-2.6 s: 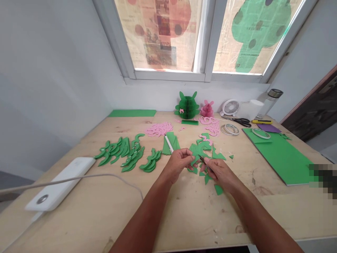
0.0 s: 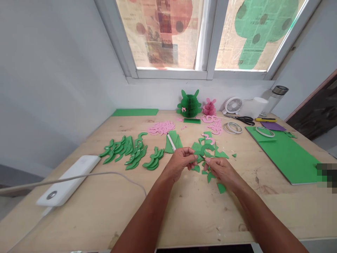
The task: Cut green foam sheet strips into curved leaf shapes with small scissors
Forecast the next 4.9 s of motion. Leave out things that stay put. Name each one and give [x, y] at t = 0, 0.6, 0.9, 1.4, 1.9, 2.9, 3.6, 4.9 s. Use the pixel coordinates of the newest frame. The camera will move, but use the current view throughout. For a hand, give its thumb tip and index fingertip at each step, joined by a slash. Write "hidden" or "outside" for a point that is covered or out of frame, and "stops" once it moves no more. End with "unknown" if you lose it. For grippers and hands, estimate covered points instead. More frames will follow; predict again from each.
green foam strip piece: [199, 158] [199, 158] [198, 159] [199, 158] [198, 159] [198, 152] stops

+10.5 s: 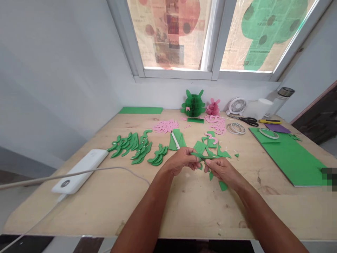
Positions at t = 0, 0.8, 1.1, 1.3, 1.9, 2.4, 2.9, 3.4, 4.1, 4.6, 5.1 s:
left hand: [201, 161]/[199, 161] [200, 161]/[198, 161] [201, 162]/[198, 162] [200, 162]/[199, 161] [201, 164]/[198, 162] [201, 158]/[196, 160] [200, 153]/[195, 155] [200, 153]/[195, 155] [201, 155]/[196, 158] stops

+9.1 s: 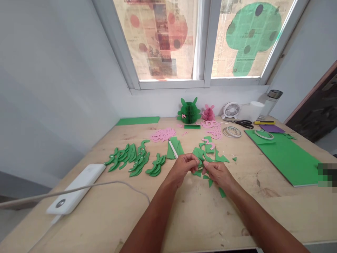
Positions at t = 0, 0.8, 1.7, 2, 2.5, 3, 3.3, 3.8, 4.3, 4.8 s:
small dark scissors: [204, 164] [203, 163] [213, 156] [226, 152] [225, 152] [221, 157] [218, 155] [218, 155] [217, 156] [211, 161]
left hand: [200, 162]/[198, 166] [201, 164]/[199, 166] [195, 158]/[193, 161] [204, 165]/[205, 162] [202, 173]/[200, 172] [199, 159]/[198, 158] [204, 162]/[205, 162] [204, 163]/[205, 159] [197, 154]/[194, 150] [196, 156]/[194, 155]
right hand: [204, 162]/[203, 175] [203, 162]/[203, 175] [213, 153]/[209, 164] [228, 148]/[219, 155] [226, 148]/[218, 156] [221, 150]/[215, 157] [215, 154]/[210, 161] [212, 158]/[211, 160] [210, 160]/[211, 162] [206, 167]/[208, 170]

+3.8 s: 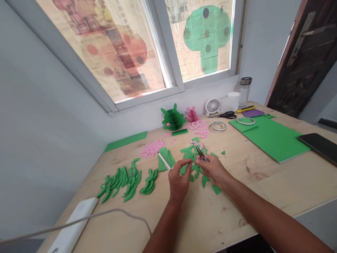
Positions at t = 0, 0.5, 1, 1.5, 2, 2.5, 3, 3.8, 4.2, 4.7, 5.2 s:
small dark scissors: [202, 155] [201, 156] [197, 162] [208, 150] [193, 159] [193, 163] stops
green foam strip piece: [187, 164] [186, 164] [186, 165] [185, 164] [185, 159] stops
left hand: [190, 166]/[191, 162] [181, 160]/[179, 156] [181, 162]/[181, 160] [179, 162]/[176, 161] [181, 161]/[178, 161] [186, 163]/[182, 163] [187, 164]/[183, 164] [187, 164]/[183, 164] [187, 164]/[184, 164] [188, 163]/[184, 164] [184, 161]/[182, 163]
right hand: [195, 159]/[197, 161] [194, 162]/[197, 163] [193, 169]/[196, 171] [202, 152]/[203, 156] [194, 159]/[193, 171] [192, 163]/[190, 173] [192, 163]/[195, 176] [192, 163]/[194, 175] [192, 163]/[194, 176] [192, 163]/[194, 176] [192, 163]/[192, 175]

